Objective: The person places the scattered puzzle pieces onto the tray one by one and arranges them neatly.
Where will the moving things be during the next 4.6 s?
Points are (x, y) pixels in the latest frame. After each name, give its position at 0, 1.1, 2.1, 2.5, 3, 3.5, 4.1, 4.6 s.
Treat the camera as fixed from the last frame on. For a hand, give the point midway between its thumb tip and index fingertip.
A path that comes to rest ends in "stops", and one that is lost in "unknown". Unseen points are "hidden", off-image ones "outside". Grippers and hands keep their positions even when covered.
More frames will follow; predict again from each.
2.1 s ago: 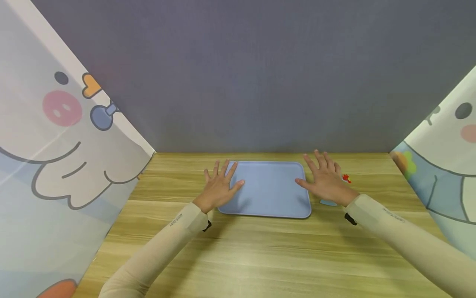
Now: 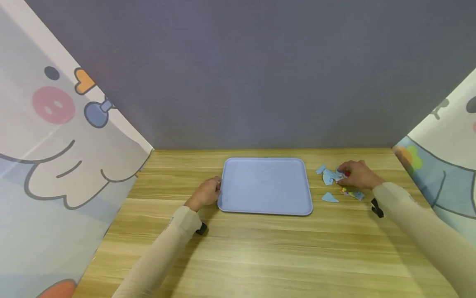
blue and white puzzle piece: (338, 175) (283, 169) (241, 174) (235, 175) stops
right hand: (342, 179) (285, 171) (240, 177) (233, 178) (233, 177) (246, 170) (279, 164) (309, 162)

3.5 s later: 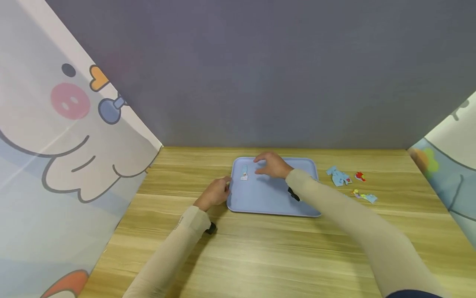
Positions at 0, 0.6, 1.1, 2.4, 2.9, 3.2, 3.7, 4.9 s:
wide blue puzzle piece with dark markings: (338, 180) (338, 180) (338, 180) (337, 178) (327, 170) (314, 170) (293, 170) (258, 173)
right hand: (255, 169) (289, 163) (320, 162) (336, 182) (321, 176) (309, 176) (288, 176) (255, 179)

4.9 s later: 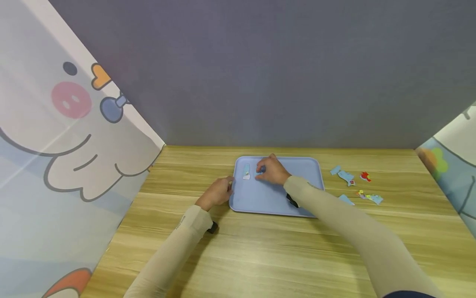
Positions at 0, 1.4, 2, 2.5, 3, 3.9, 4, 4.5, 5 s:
blue puzzle piece with red spot: (347, 177) (347, 177) (347, 177) (347, 177) (346, 176) (338, 173) (335, 173) (315, 170) (293, 170)
right hand: (257, 178) (287, 165) (323, 169) (348, 178) (350, 180) (340, 178) (336, 177) (315, 175) (293, 175)

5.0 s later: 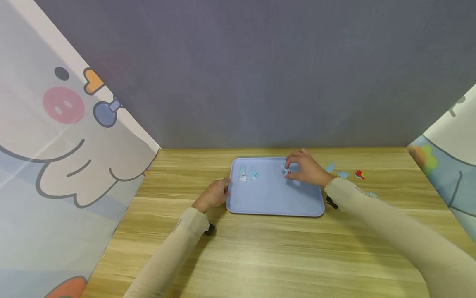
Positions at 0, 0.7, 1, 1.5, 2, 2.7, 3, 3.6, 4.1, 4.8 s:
blue puzzle piece with red spot: (288, 171) (268, 173) stops
right hand: (288, 175) (267, 179) (264, 177) (265, 178) (270, 173) (295, 175) (308, 175) (336, 173) (341, 185) (339, 202)

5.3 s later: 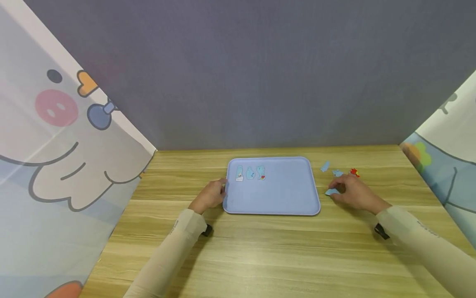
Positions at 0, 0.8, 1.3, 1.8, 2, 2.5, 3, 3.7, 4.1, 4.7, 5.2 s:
triangular blue puzzle piece: (332, 192) (307, 178) (290, 171) (278, 169) (274, 170) stops
right hand: (334, 195) (308, 181) (290, 172) (278, 170) (275, 170) (273, 172) (288, 165) (323, 162) (327, 166) (327, 168) (325, 164)

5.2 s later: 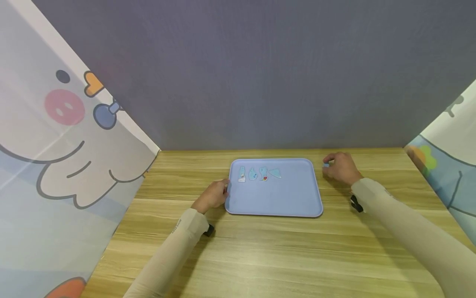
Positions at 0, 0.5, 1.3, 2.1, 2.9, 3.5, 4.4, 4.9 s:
narrow oblong blue puzzle piece: (326, 165) (313, 164) (292, 171) stops
small jagged blue puzzle piece: (340, 175) (340, 175) (340, 175) (340, 175) (340, 175) (341, 175) (335, 171) (318, 168)
right hand: (328, 166) (312, 165) (292, 175) (293, 174) (331, 173) (342, 176) (336, 174) (320, 171)

